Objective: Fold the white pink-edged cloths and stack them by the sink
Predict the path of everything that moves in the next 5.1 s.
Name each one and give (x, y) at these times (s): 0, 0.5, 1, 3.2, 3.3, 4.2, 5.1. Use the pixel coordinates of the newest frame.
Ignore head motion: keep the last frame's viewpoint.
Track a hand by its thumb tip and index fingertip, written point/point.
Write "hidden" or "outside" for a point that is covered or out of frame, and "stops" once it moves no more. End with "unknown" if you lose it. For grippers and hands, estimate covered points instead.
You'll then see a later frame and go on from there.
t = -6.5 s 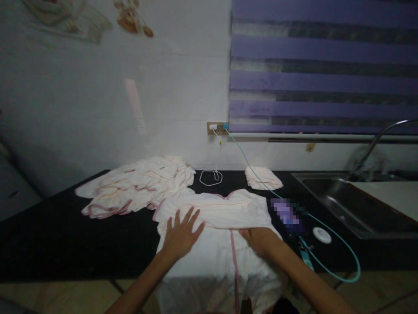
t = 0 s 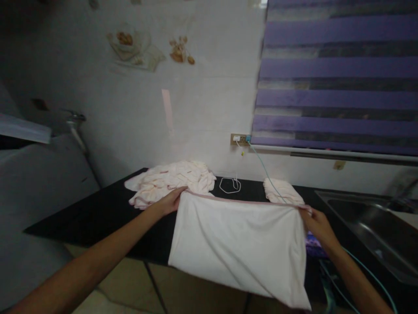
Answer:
white pink-edged cloth: (238, 244) (232, 241) (234, 240) (261, 240) (262, 240) (259, 247) (250, 253)
right hand: (298, 210)/(294, 210) (266, 221)/(265, 206) (248, 233)/(248, 220) (229, 241)/(227, 234) (240, 230)/(237, 220) (260, 278)/(252, 258) (268, 284)/(256, 271)

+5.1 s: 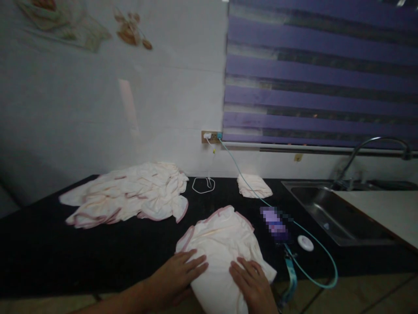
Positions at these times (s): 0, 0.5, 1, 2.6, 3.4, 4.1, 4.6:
white pink-edged cloth: (223, 253) (221, 252) (223, 256) (214, 270) (217, 246) (235, 197) (251, 189)
right hand: (241, 280)/(229, 271) (231, 285)/(225, 272) (233, 290)/(225, 274) (242, 229)/(241, 231) (242, 215)/(239, 217) (252, 179)/(252, 177) (264, 169)/(269, 166)

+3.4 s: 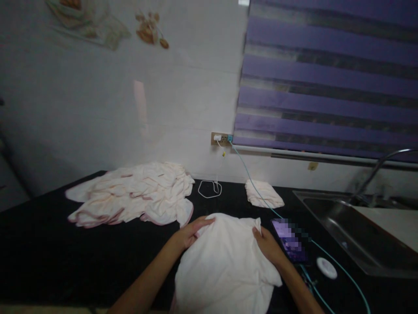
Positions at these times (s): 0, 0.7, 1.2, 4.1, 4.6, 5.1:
white pink-edged cloth: (225, 262) (245, 206) (262, 197) hidden (263, 195) (261, 197)
left hand: (216, 223)/(221, 221) (234, 195)/(234, 188) (244, 173)/(243, 173) unknown
right hand: (254, 226)/(249, 228) (264, 185)/(263, 184) (275, 176)/(280, 173) (230, 205)/(229, 201) (226, 201)/(227, 206) (227, 200)/(224, 200)

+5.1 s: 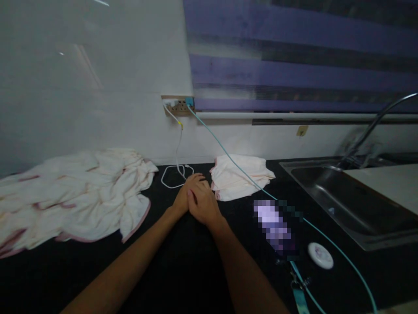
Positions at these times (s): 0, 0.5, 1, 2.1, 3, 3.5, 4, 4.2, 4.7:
white pink-edged cloth: hidden hidden hidden hidden hidden hidden hidden (92, 209) (106, 199)
left hand: (198, 189)/(203, 183) (189, 216)/(194, 202) (171, 202)/(167, 193) (170, 203)/(170, 195) (159, 203)/(156, 213) unknown
right hand: (191, 192)/(188, 192) (195, 200)/(193, 194) (184, 209)/(195, 193) stops

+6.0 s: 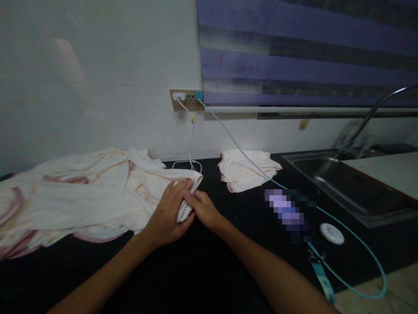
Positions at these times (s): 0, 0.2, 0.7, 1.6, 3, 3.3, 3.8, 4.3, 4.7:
white pink-edged cloth: (138, 190) (140, 189) (145, 186) (161, 195) (177, 203) (181, 212) (184, 216) (188, 226) (199, 236)
left hand: (192, 209)/(194, 185) (195, 208)/(191, 183) (190, 207)/(180, 198) (205, 245)/(204, 245) (217, 252)/(212, 253) (227, 299)/(225, 298) (217, 257)/(208, 256) (221, 289)/(217, 289) (208, 237)/(211, 211)
right hand: (183, 193)/(179, 200) (189, 188)/(184, 197) (199, 184)/(197, 181) (223, 176)/(220, 178) (215, 198)/(222, 188) (208, 204)/(215, 189) (228, 205)/(229, 192) (235, 196)/(241, 183) (237, 198)/(241, 182)

